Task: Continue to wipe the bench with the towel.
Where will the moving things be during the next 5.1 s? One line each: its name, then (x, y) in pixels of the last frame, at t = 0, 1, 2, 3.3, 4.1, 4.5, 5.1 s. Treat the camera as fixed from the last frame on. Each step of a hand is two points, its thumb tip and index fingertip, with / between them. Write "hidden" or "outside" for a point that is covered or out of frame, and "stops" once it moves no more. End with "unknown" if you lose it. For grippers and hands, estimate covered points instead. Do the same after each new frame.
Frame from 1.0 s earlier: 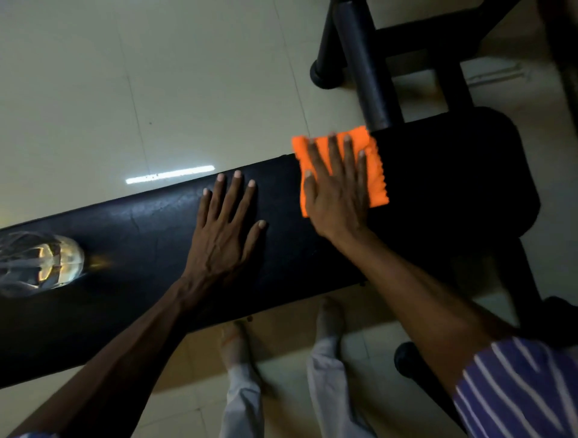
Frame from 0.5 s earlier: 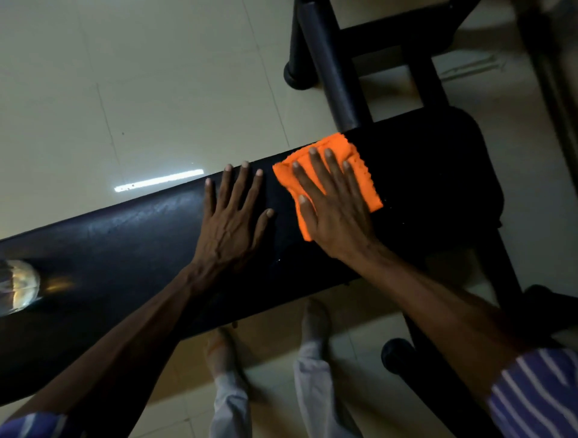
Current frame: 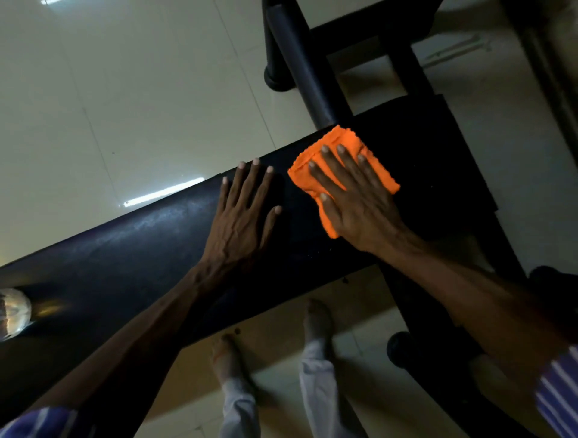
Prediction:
orange towel: (341, 176) (439, 176) (400, 220) (398, 213) (288, 264) (227, 297) (193, 313)
left hand: (275, 205)/(264, 169) (351, 174)/(351, 138) (332, 191)/(346, 157) (296, 207)/(304, 171) (220, 245)/(231, 209) (196, 248)/(204, 212) (156, 264)/(163, 227)
right hand: (323, 191)/(314, 158) (419, 185)/(426, 152) (379, 226)/(398, 198) (369, 215)/(395, 191) (271, 271)/(283, 240) (201, 312)/(216, 280) (174, 333)/(181, 300)

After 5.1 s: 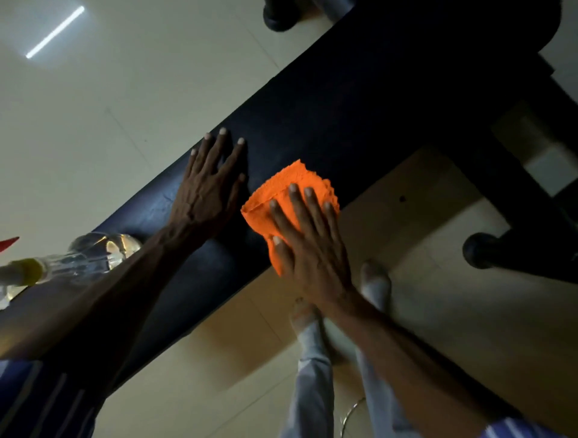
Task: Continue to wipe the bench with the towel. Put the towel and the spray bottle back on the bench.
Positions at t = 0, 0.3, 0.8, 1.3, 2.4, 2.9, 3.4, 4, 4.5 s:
orange towel: (291, 210) (313, 184) (275, 205) (263, 229) (80, 360) (120, 396) outside outside outside
clear spray bottle with white and red trigger head: (63, 266) (63, 266) (63, 266) (63, 266) (80, 257) (196, 318) outside outside outside
left hand: (241, 174)/(236, 140) (226, 185)/(222, 151) (210, 224)/(203, 194) (260, 231)/(242, 244) (61, 358)/(84, 349) (114, 395)/(130, 396) outside outside outside
right hand: (278, 233)/(276, 199) (288, 200)/(297, 167) (253, 228)/(256, 192) (293, 223)/(271, 187) (29, 292)/(39, 268) (147, 376)/(170, 345) outside outside outside

